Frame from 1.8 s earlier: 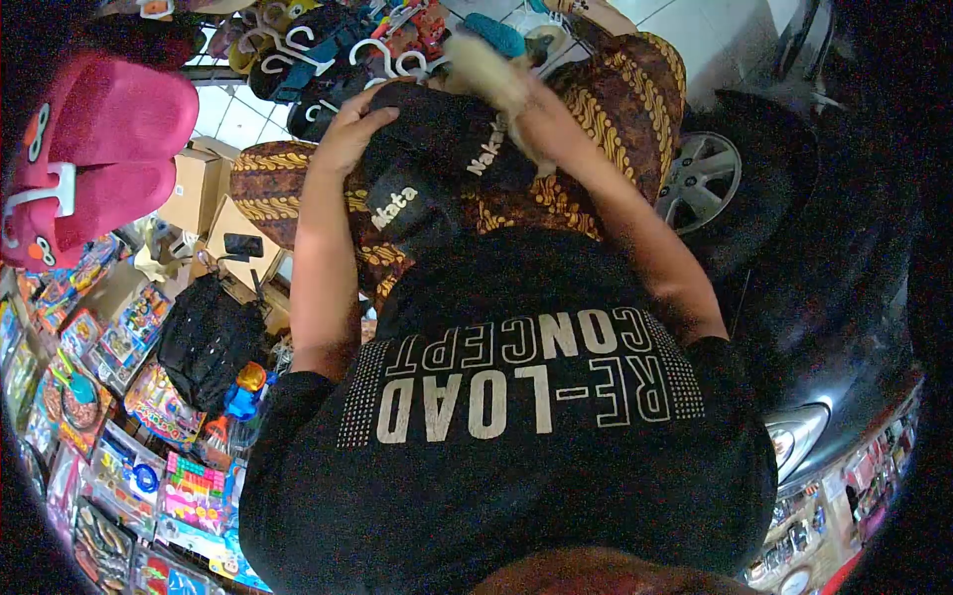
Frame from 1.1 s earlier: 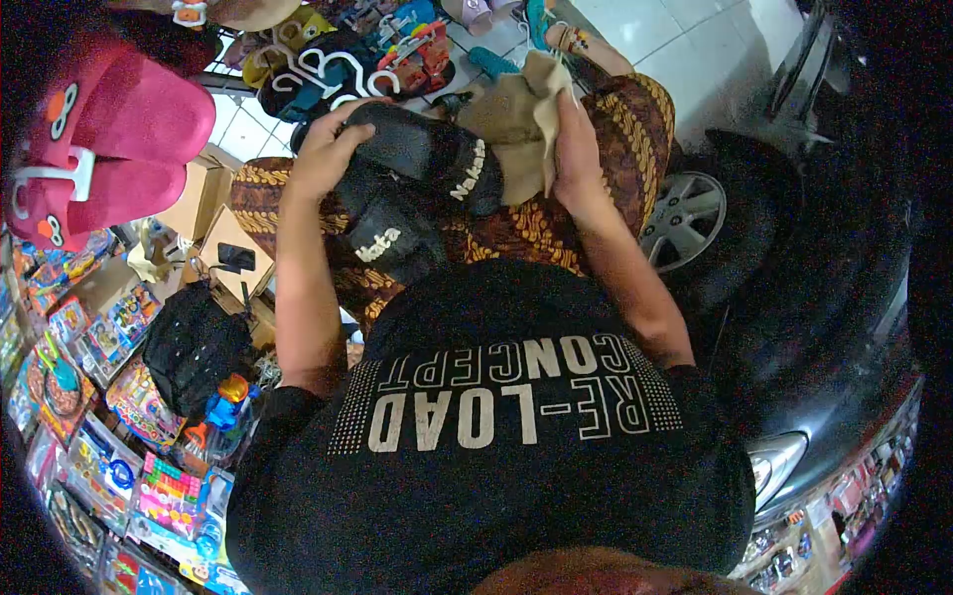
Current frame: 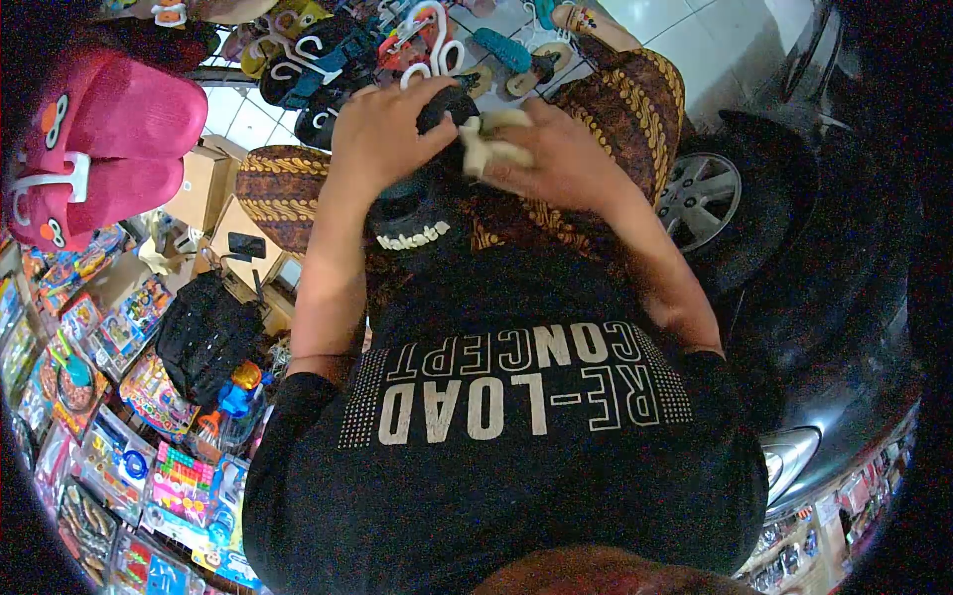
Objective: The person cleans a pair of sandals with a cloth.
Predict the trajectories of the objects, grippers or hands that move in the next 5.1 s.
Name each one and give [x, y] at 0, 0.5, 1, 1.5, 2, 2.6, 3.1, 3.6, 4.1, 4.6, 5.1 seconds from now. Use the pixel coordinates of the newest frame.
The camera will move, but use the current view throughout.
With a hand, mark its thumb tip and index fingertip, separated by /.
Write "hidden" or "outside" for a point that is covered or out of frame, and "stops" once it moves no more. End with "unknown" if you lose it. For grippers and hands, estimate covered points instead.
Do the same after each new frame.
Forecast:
pair of black slide sandals: [421, 178] [424, 177] [413, 182] [399, 111] [467, 116] [465, 112] [445, 130] [452, 134] [447, 128] [438, 122] [504, 103]
pale yellow cloth: [494, 143] [482, 154] [463, 115] [542, 149] [458, 153] [443, 168] [421, 185] [428, 191] [424, 185] [451, 198] [776, 168]
white plastic sandal hanger: [432, 45] [416, 44] [411, 50] [302, 64] [408, 33] [377, 47] [369, 90] [374, 98] [367, 98] [362, 83] outside
left hand: [448, 119]/[448, 80] [429, 114]/[433, 76] [421, 123]/[424, 84] [337, 75]/[326, 53] [442, 65]/[437, 36] [413, 78]/[405, 57] [393, 113]/[400, 89] [429, 148]/[406, 107] [399, 127]/[401, 98] [385, 106]/[385, 82] [462, 21]/outside
right hand: [492, 178]/[486, 140] [488, 171]/[496, 155] [483, 142]/[481, 115] [566, 85]/[538, 98] [486, 182]/[476, 146] [475, 195]/[454, 152] [441, 215]/[420, 176] [451, 226]/[431, 188] [446, 217]/[429, 177] [483, 216]/[459, 173] [827, 189]/[810, 154]

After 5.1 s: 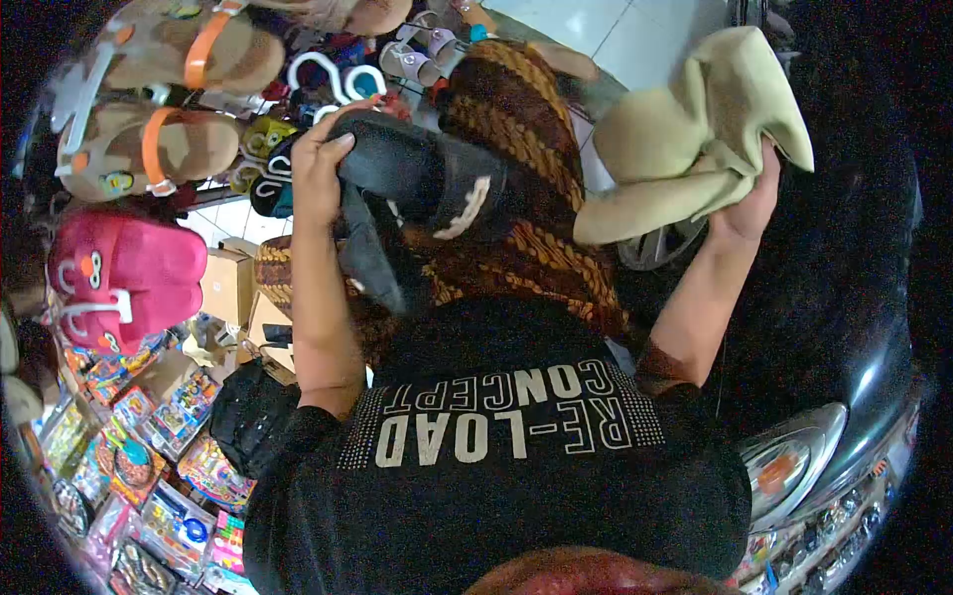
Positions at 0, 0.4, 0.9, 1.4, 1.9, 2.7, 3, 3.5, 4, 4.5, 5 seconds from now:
pair of black slide sandals: [410, 190] [443, 220] [492, 198] [494, 230] [479, 225] [433, 226] [440, 206] [435, 207] [419, 167] [425, 207] [434, 214]
pale yellow cloth: [700, 137] [477, 131] [540, 97] [532, 134] [550, 161] [485, 179] [537, 192] [563, 173] [523, 175] [504, 227] [548, 173]
white plastic sandal hanger: [334, 86] [416, 95] [491, 69] [504, 83] [476, 90] [427, 108] [431, 106] [403, 115] [364, 78] [382, 87] [404, 88]
left hand: [353, 139]/[371, 100] [425, 131]/[433, 122] [494, 101]/[502, 102] [497, 111]/[512, 116] [479, 117]/[491, 127] [437, 142]/[431, 150] [436, 145]/[431, 151] [399, 134]/[400, 157] [336, 92]/[371, 93] [382, 123]/[391, 104] [410, 135]/[425, 124]
right hand: [760, 131]/[733, 103] [488, 160]/[482, 124] [558, 122]/[548, 88] [568, 153]/[550, 114] [575, 173]/[546, 121] [511, 227]/[469, 189] [564, 212]/[532, 178] [573, 184]/[558, 137] [507, 175]/[491, 131] [485, 215]/[476, 205] [570, 166]/[545, 117]

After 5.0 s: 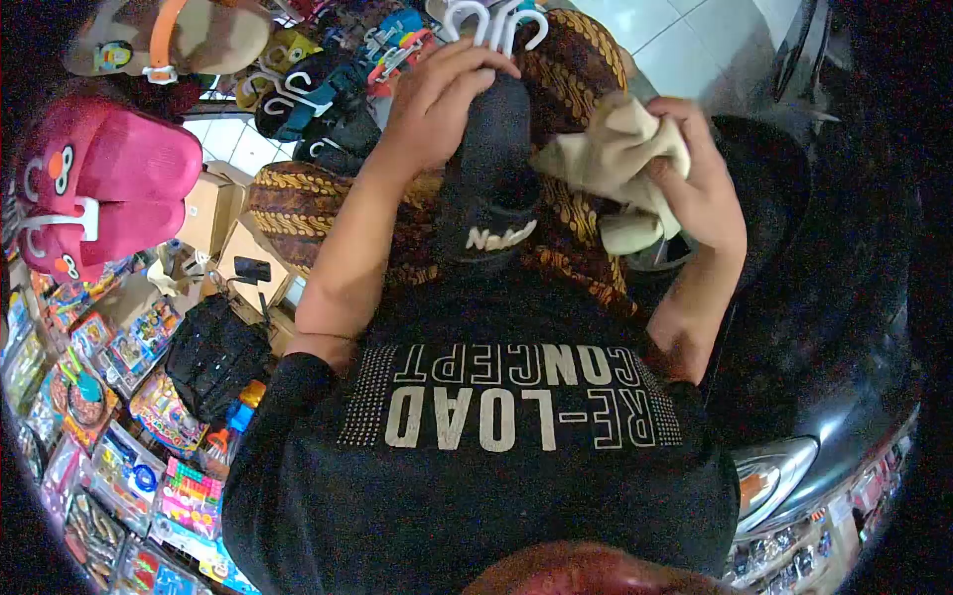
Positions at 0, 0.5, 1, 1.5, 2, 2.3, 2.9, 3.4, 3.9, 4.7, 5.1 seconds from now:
pair of black slide sandals: [488, 171] [529, 180] [547, 191] [560, 193] [547, 174] [544, 186] [542, 186] [508, 138] [413, 151] [418, 132] [535, 148]
pale yellow cloth: [625, 164] [585, 170] [610, 188] [612, 137] [631, 126] [696, 182] [657, 259] [589, 214] [543, 246] [580, 225] [738, 172]
white plastic sandal hanger: [494, 27] [569, 52] [609, 76] [617, 74] [598, 63] [605, 77] [573, 82] [482, 66] hidden hidden [505, 35]
left hand: [486, 78]/[504, 72] [551, 99]/[543, 86] [586, 103]/[573, 98] [599, 95]/[600, 94] [573, 79]/[567, 81] [586, 113]/[572, 91] [554, 118]/[535, 108] [469, 99]/[487, 106] [393, 88]/[442, 84] [420, 55]/[461, 50] [513, 71]/[478, 87]
right hand: [649, 164]/[639, 108] [603, 188]/[577, 154] [629, 209]/[606, 181] [620, 152]/[607, 121] [653, 109]/[647, 99] [721, 186]/[704, 153] [673, 266]/[661, 252] [599, 202]/[586, 176] [563, 296]/[517, 286] [601, 232]/[590, 163] [802, 181]/[780, 142]

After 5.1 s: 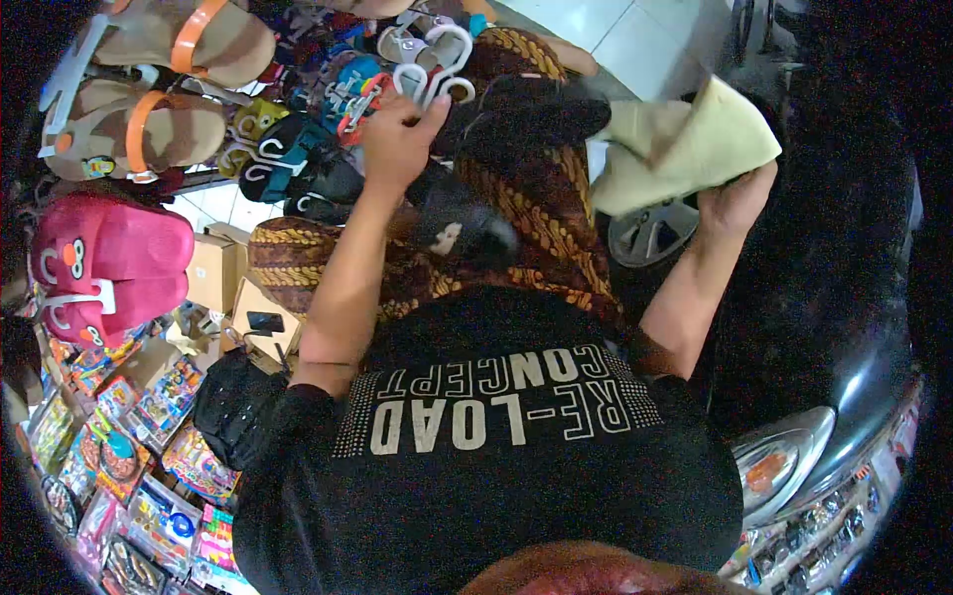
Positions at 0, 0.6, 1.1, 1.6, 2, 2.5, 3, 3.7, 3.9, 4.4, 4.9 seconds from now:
pair of black slide sandals: [484, 171] [533, 167] [516, 162] [512, 150] [504, 133] [525, 163] [521, 172] [510, 176] [528, 159] [514, 153] [450, 140]
pale yellow cloth: [688, 146] [652, 121] [632, 120] [614, 103] [658, 105] [642, 136] [591, 128] [567, 132] [639, 108] [599, 111] [519, 101]
white plastic sandal hanger: [433, 71] [515, 94] [469, 105] [476, 96] [483, 84] [472, 114] [474, 112] [487, 108] [482, 110] [483, 106] [466, 101]
left hand: [446, 105]/[421, 126] [527, 151]/[476, 131] [482, 160]/[461, 126] [486, 147]/[464, 118] [480, 130]/[474, 106] [481, 160]/[477, 160] [511, 210]/[484, 160] [507, 200]/[490, 156] [505, 205]/[490, 157] [492, 179]/[483, 146] [420, 145]/[453, 147]
right hand: [756, 135]/[726, 101] [670, 113]/[645, 101] [667, 123]/[632, 102] [653, 91]/[629, 68] [661, 109]/[666, 76] [667, 150]/[652, 129] [584, 156]/[590, 117] [580, 154]/[583, 117] [636, 129]/[651, 108] [601, 128]/[612, 110] [524, 146]/[510, 92]

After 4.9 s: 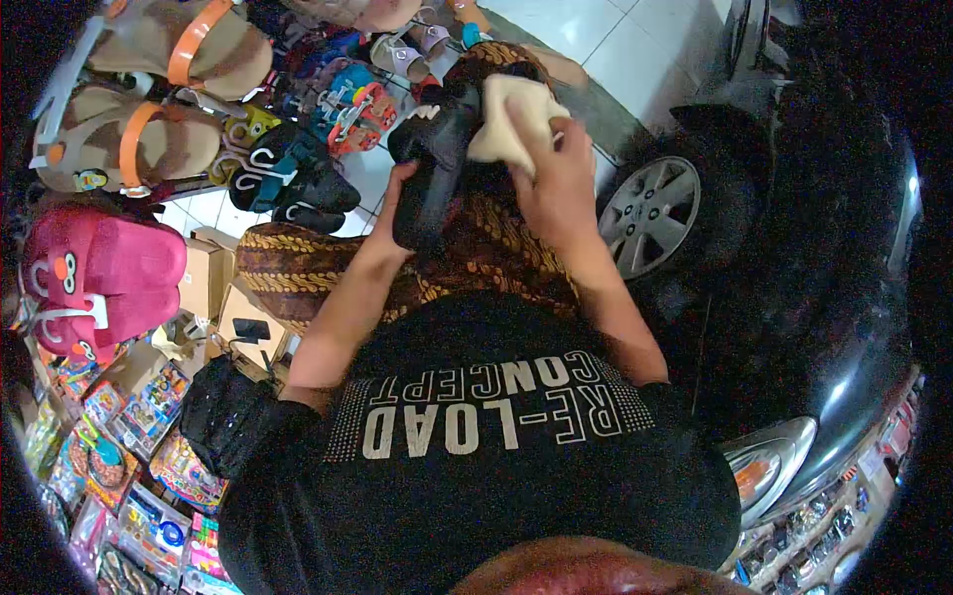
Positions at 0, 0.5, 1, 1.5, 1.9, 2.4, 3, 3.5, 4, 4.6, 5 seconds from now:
pair of black slide sandals: [444, 156] [448, 148] [479, 142] [509, 138] [523, 138] [520, 137] [507, 135] [512, 127] [504, 130] [547, 171] [546, 170]
pale yellow cloth: [515, 122] [513, 135] [523, 178] [600, 172] [599, 172] [545, 231] [589, 165] [570, 179] [572, 188] [613, 114] [591, 141]
white plastic sandal hanger: [461, 118] [443, 114] [423, 109] [468, 119] [503, 123] [501, 130] [497, 124] [511, 120] [498, 113] [543, 182] [535, 169]
left hand: [414, 161]/[447, 163] [424, 161]/[455, 162] [480, 207]/[440, 156] [474, 174]/[452, 161] [512, 194]/[485, 171] [508, 200]/[486, 172] [490, 187]/[481, 124] [533, 162]/[492, 126] [521, 147]/[483, 116] [537, 214]/[531, 170] [535, 206]/[526, 161]
right hand: [518, 166]/[508, 113] [526, 167]/[522, 143] [511, 224]/[520, 140] [598, 154]/[597, 150] [590, 194]/[600, 161] [556, 244]/[543, 219] [582, 144]/[586, 135] [568, 204]/[572, 170] [578, 208]/[570, 180] [613, 127]/[612, 89] [579, 152]/[579, 119]

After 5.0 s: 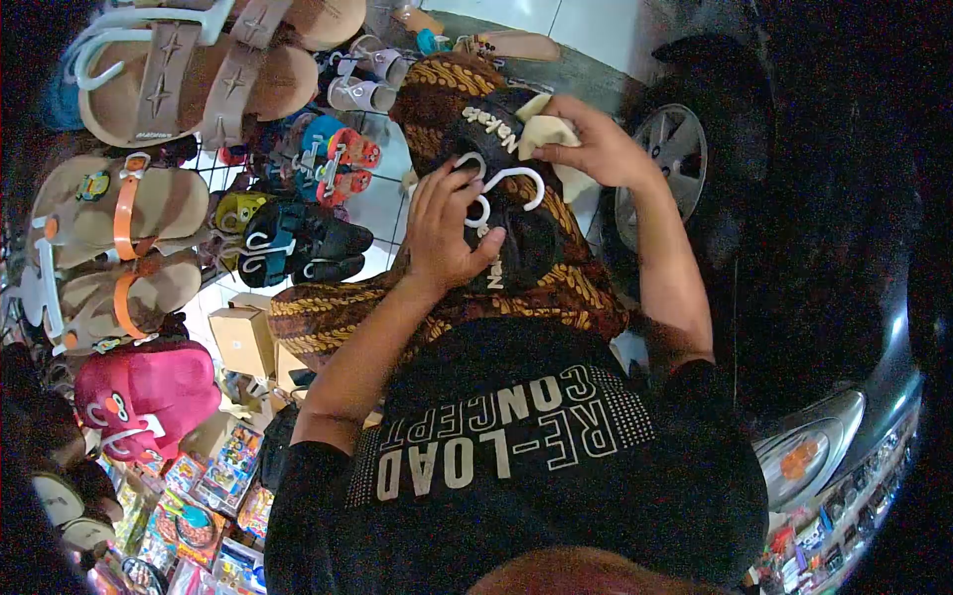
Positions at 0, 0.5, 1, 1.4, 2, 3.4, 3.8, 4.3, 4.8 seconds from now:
pair of black slide sandals: [506, 186] [515, 178] [504, 186] [500, 168] [453, 161] [485, 158] [486, 154] [497, 142] [505, 145]
pale yellow cloth: [548, 137] [592, 221] [605, 187] [580, 113] [541, 201] [588, 183] [563, 157] [560, 163] [609, 195]
white plastic sandal hanger: [494, 190] [505, 166] [442, 161] [421, 166] [431, 239] [379, 193] [442, 107] [515, 91] [498, 86]
left hand: [506, 228]/[482, 185] [537, 214]/[494, 165] [478, 178]/[430, 129] [461, 195]/[430, 166] [413, 188]/[435, 183] [403, 199]/[387, 188] [444, 109]/[428, 75] [517, 99]/[507, 70] [507, 93]/[491, 67]
right hand: [538, 154]/[528, 116] [575, 227]/[585, 209] [590, 175]/[583, 160] [565, 118]/[570, 102] [486, 277]/[467, 242] [556, 171]/[575, 123] [534, 160]/[541, 103] [548, 171]/[554, 143] [607, 144]/[599, 125]

